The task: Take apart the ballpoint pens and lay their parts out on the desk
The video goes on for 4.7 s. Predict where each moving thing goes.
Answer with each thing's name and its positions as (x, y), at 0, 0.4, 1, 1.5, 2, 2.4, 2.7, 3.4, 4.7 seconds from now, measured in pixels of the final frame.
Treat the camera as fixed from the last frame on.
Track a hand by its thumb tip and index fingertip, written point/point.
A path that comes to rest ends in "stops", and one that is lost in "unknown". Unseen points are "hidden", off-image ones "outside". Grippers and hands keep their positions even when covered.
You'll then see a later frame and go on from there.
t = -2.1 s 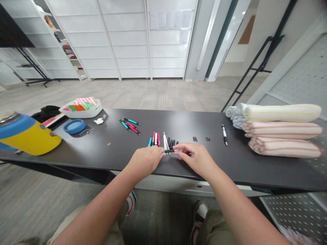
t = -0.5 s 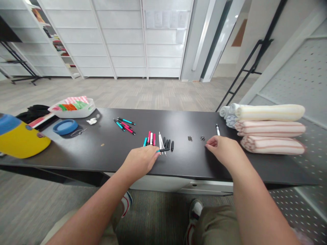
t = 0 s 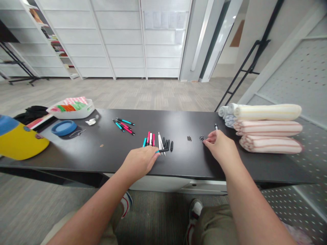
turquoise pen barrel: (158, 152) (158, 152) (159, 154) (162, 157) (162, 158) (163, 157) (163, 156) (162, 154) (160, 154)
black rubber pen grip: (164, 150) (164, 151) (163, 153) hidden hidden hidden (169, 156) (169, 154) (167, 154)
small metal pen tip: (203, 140) (190, 138) (166, 153) hidden hidden hidden hidden hidden hidden
left hand: (157, 155)/(157, 152) (158, 155)/(157, 153) (159, 157)/(155, 157) (160, 162)/(162, 155) (161, 161)/(156, 165) (161, 163)/(162, 155) (162, 158)/(157, 164) (162, 157)/(156, 158) (160, 159)/(154, 158)
right hand: (206, 142)/(209, 139) (191, 140)/(193, 142) (167, 153)/(166, 158) (166, 152)/(170, 163) (165, 154)/(169, 163) (165, 146)/(176, 161) (169, 145)/(179, 159) (170, 152)/(170, 158) (169, 154)/(166, 154)

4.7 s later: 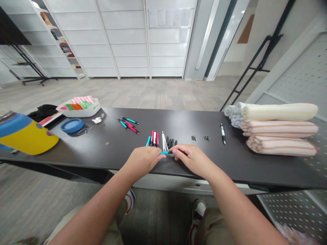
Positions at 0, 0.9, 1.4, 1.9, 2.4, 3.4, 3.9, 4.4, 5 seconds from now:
black rubber pen grip: (171, 152) (170, 147) (170, 147) (170, 150) (179, 151) (203, 142) (188, 150) (191, 151) (191, 148)
thin black pen tube: hidden hidden hidden hidden (167, 151) (188, 142) (181, 144) (182, 146) (181, 147)
small metal pen tip: hidden (184, 138) (180, 144) hidden hidden hidden hidden hidden hidden
left hand: (164, 157)/(158, 157) (160, 152)/(155, 154) (160, 152)/(156, 153) (161, 154)/(164, 149) (162, 156)/(161, 152) (158, 152)/(156, 156) stops
right hand: (173, 153)/(170, 153) (187, 140)/(187, 137) (182, 144)/(180, 143) (174, 150)/(175, 149) (170, 152)/(168, 151) (193, 142)/(193, 144) (183, 149)/(188, 147) (185, 151)/(189, 151) (188, 147)/(187, 146)

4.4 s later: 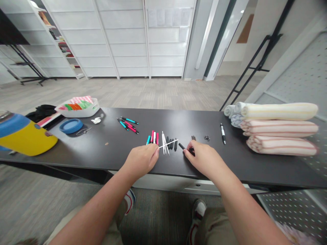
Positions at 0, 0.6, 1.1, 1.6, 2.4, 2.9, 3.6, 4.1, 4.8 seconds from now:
white pen refill: (168, 144) (168, 143) (168, 144) (170, 145) (166, 149) (160, 149) stops
left hand: (157, 151)/(156, 154) (157, 151)/(155, 154) (157, 151)/(156, 154) (158, 152)/(156, 155) (154, 146)/(154, 147) stops
right hand: (186, 151)/(189, 151) (188, 147)/(187, 146) (184, 150)/(183, 148) (181, 144)/(180, 139) (171, 154)/(169, 157) (176, 142)/(174, 143) (178, 139)/(175, 139) (183, 139)/(180, 141) (203, 137)/(202, 137)

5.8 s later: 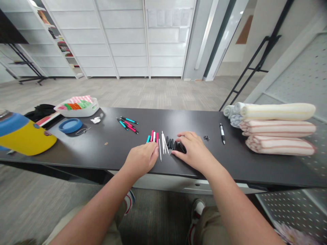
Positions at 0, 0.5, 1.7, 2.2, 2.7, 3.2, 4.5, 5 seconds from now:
left hand: (156, 149)/(157, 150) (160, 151)/(158, 157) (162, 152)/(154, 160) (162, 152)/(154, 160) (162, 153)/(154, 160) (163, 153)/(154, 159) (164, 153)/(157, 159) (164, 154)/(157, 160)
right hand: (174, 152)/(176, 142) (165, 157)/(163, 143) (193, 136)/(182, 131) (193, 140)/(180, 136) (201, 139)/(190, 137) (200, 136)/(194, 134) (189, 132)/(185, 135) (190, 137)/(190, 132)

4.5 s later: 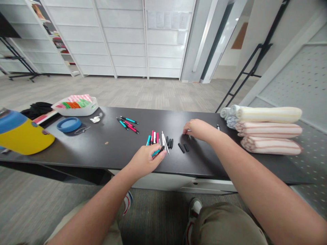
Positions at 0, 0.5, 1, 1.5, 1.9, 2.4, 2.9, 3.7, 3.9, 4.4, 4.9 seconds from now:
right hand: (188, 133)/(184, 135) (189, 137)/(189, 132) (189, 139)/(189, 135) (199, 136)/(195, 135) (198, 139)/(194, 136) (196, 139)/(193, 134) (191, 138)/(188, 135) (185, 136)/(185, 135) (187, 137)/(186, 137) (194, 141)/(190, 134) (192, 141)/(190, 136)

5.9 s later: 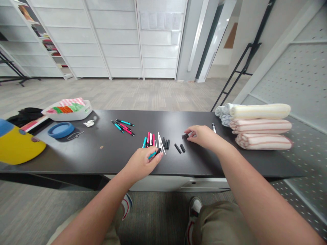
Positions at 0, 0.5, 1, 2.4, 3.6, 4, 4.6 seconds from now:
turquoise pen barrel: (153, 154) (152, 155) (153, 155) (157, 159) (154, 158) (157, 161) (158, 160)
thin black pen tube: (178, 148) (178, 148) (178, 148) (164, 157) (165, 156) (167, 157) (168, 158)
left hand: (161, 155)/(152, 161) (161, 154)/(152, 161) (161, 155)/(152, 161) (162, 160)/(163, 159) (162, 160)/(161, 160) (163, 162)/(161, 163) (163, 162)/(160, 167)
right hand: (189, 139)/(185, 134) (181, 139)/(179, 138) (186, 138)/(184, 138) (165, 158)/(166, 160) (169, 154)/(175, 164) (166, 160)/(165, 160) (166, 160)/(165, 160)

